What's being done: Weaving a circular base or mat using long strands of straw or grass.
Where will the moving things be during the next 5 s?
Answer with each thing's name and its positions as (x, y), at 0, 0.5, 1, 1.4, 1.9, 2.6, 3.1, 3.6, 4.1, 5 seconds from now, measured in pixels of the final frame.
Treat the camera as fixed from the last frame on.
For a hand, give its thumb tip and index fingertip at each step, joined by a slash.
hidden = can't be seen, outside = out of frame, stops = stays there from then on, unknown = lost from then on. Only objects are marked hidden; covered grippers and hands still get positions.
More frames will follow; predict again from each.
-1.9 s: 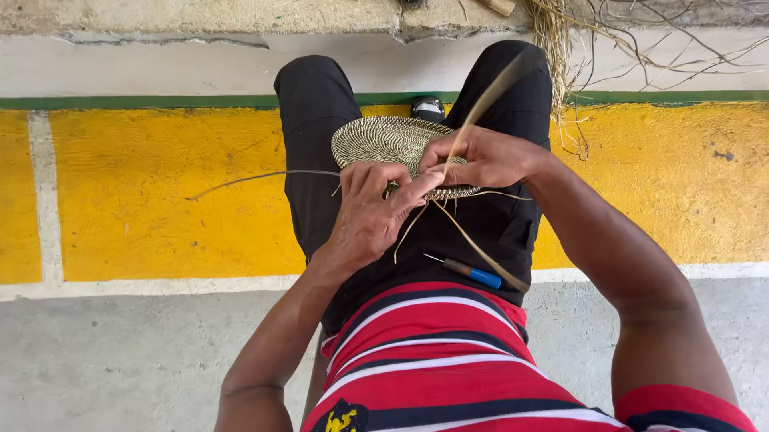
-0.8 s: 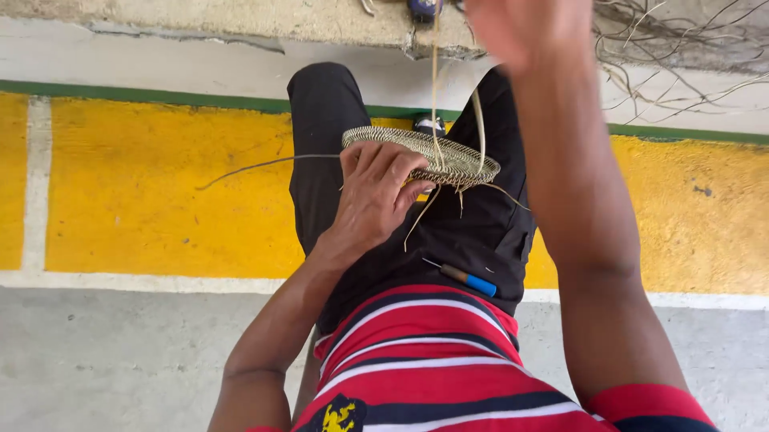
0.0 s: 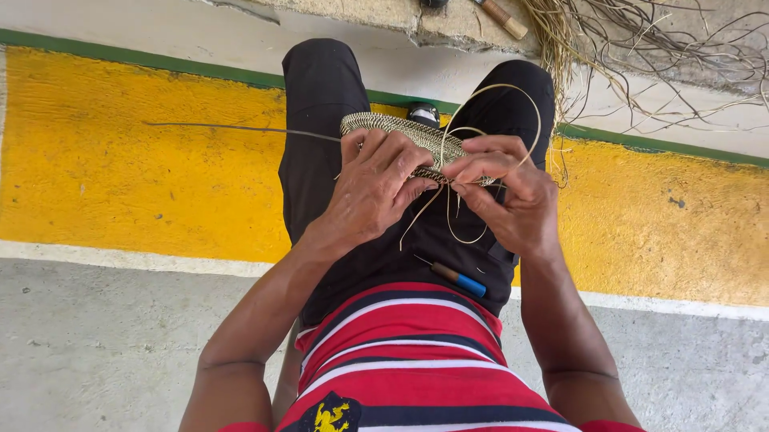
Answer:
long pale straw weaving strand: (517, 88) (512, 97) (513, 95) (519, 116) (502, 177) (520, 106) (506, 135) (465, 182) (457, 181) (492, 69)
left hand: (435, 187)/(430, 159) (432, 185)/(428, 157) (432, 187)/(430, 161) (432, 195)/(439, 174) (436, 203)/(442, 180) (440, 188)/(421, 160) (431, 186)/(433, 176) (428, 186)/(439, 173) (423, 187)/(448, 178) (427, 184)/(452, 175)
right hand: (457, 186)/(462, 177) (449, 187)/(457, 181) (444, 187)/(451, 177) (472, 186)/(475, 170) (455, 154)/(456, 154) (453, 177)/(464, 173) (455, 154)/(452, 157) (448, 178)/(456, 178) (426, 132)/(445, 138) (442, 142)/(437, 156)

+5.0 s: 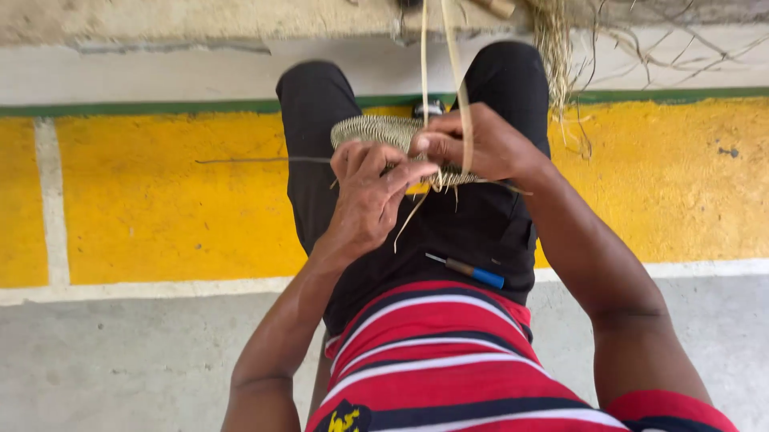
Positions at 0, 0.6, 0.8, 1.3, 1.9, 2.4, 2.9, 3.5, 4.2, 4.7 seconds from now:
round woven straw mat: (411, 150) (414, 150) (409, 156) (409, 167) (410, 166) (412, 159) (406, 146) (402, 155) stops
long pale straw weaving strand: (454, 54) (415, 108) (533, 228) (504, 149) (483, 138) (487, 132) (487, 112) (487, 76) (482, 87) (477, 102)
left hand: (412, 180)/(433, 166) (415, 187)/(425, 166) (411, 190)/(422, 167) (418, 197)/(439, 171) (419, 202)/(437, 174) (420, 200)/(437, 174) (418, 178)/(434, 151) (420, 181)/(415, 146) (421, 187)/(418, 153) (420, 190)/(413, 166)
right hand: (420, 135)/(422, 150) (404, 38)/(428, 64) (479, 132)/(472, 135) (434, 183)/(424, 182) (434, 131)/(432, 136) (421, 137)/(424, 140) unknown

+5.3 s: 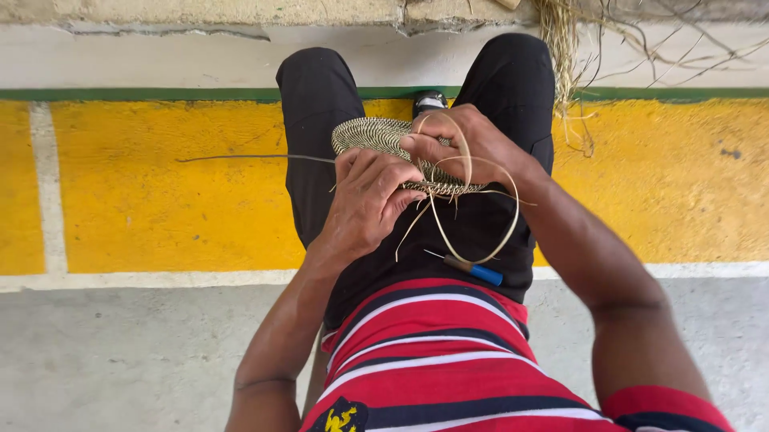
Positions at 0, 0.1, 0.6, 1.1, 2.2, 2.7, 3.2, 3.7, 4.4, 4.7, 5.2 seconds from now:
round woven straw mat: (411, 156) (412, 158) (406, 160) (404, 152) (417, 161) (417, 162) (410, 163) (417, 157) (413, 157) (412, 156) (428, 151)
long pale straw weaving strand: (511, 186) (505, 199) (501, 56) (458, 98) (409, 56) (387, 52) (596, 207) (419, 128) (415, 84) (402, 100) (399, 79)
left hand: (422, 197)/(417, 177) (423, 200)/(419, 180) (435, 192)/(427, 169) (418, 213)/(405, 187) (414, 197)/(422, 184) (411, 195)/(420, 182) (408, 197)/(428, 181) (409, 202)/(434, 186) (403, 192)/(422, 177) (409, 187)/(428, 173) (413, 186)/(427, 175)
right hand: (405, 146)/(418, 151) (402, 119)/(426, 124) (446, 180)/(450, 174) (433, 187)/(447, 180) (403, 144)/(408, 158) (397, 74)/(415, 85) (427, 154)/(419, 156) (418, 56)/(424, 62) (420, 10)/(435, 41) (409, 149)/(405, 169) (391, 15)/(403, 25)

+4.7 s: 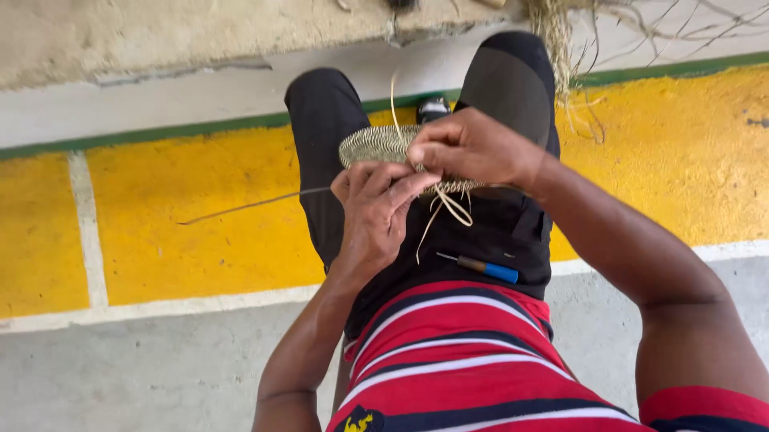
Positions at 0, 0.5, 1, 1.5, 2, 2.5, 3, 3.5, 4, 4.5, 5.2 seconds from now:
round woven straw mat: (416, 160) (431, 153) (422, 161) (415, 154) (416, 158) (417, 153) (418, 154) (417, 150) (411, 146) (414, 159) (406, 162)
long pale straw weaving strand: (395, 108) (399, 84) (349, 69) (348, 98) (348, 98) (348, 98) (371, 98) (460, 44) (501, 86) (442, 73) (453, 211)
left hand: (416, 190)/(433, 174) (420, 189)/(433, 177) (420, 201)/(401, 179) (409, 200)/(400, 172) (387, 171)/(386, 167) (408, 177)/(405, 161) (432, 184)/(432, 162) (434, 184)/(440, 162) (424, 170)/(439, 147) (437, 180)/(438, 156) (412, 144)/(428, 152)
right hand: (413, 153)/(413, 172) (386, 24)/(398, 31) (446, 163)/(442, 138) (453, 185)/(444, 174) (452, 193)/(440, 184) (457, 184)/(437, 165) (445, 130)/(441, 144) (437, 131)/(457, 152) outside (451, 195)/(437, 190) (732, 340)/(708, 336)

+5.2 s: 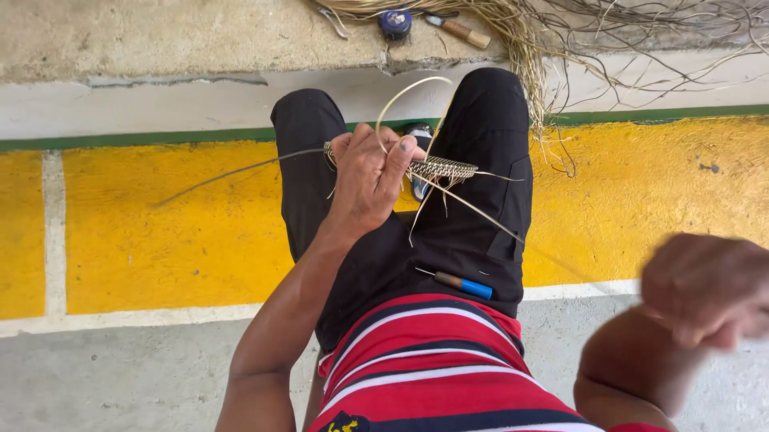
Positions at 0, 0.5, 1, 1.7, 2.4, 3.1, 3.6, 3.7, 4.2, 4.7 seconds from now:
round woven straw mat: (402, 163) (405, 159) (407, 160) (411, 162) (404, 159) (417, 172) (417, 173) (411, 168) (418, 175) (412, 169)
long pale straw weaving strand: (451, 192) (474, 49) (479, 47) (523, 168) (494, 88) (533, 190) (420, 127) (395, 114) (410, 67) (424, 95)
left hand: (410, 146)/(422, 158) (417, 184)/(431, 159) (416, 189)/(431, 163) (411, 199)/(432, 173) (419, 189)/(430, 166) (426, 200)/(447, 182) (423, 207)/(441, 187) (417, 205)/(436, 185) (425, 211)/(440, 192) (422, 199)/(421, 167)
right hand: (682, 335)/(663, 333) (450, 173)/(458, 164) (455, 172)/(462, 166) (447, 159)/(442, 159) (444, 158)/(437, 146) (443, 149)/(435, 163) (422, 64)/(435, 96) (418, 115)/(423, 155) (415, 86)/(429, 100) unknown

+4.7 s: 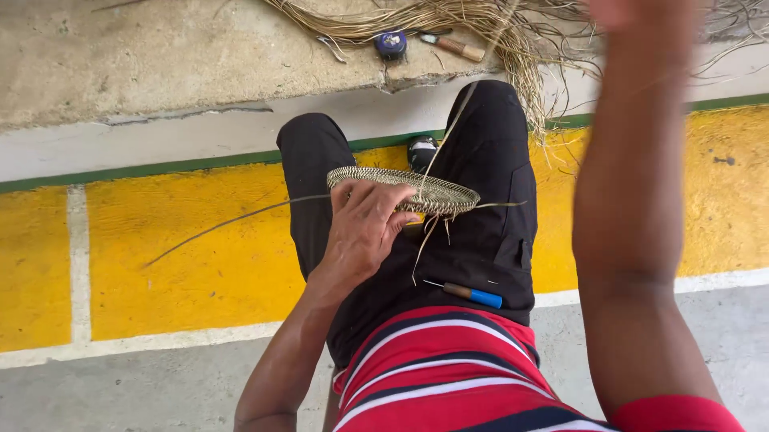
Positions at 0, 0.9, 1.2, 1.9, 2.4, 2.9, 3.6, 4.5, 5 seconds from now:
long pale straw weaving strand: (413, 128) (461, 215) (389, 98) (463, 62) (487, 92) (433, 362) (487, 267) (417, 156) (408, 134)
left hand: (416, 218)/(411, 188) (400, 199)/(416, 192) (416, 234)/(407, 197) (416, 231)/(404, 201) (416, 231)/(412, 211) (414, 228)/(419, 208) (422, 240)/(434, 219) (421, 221)/(430, 201) (414, 221)/(425, 202)

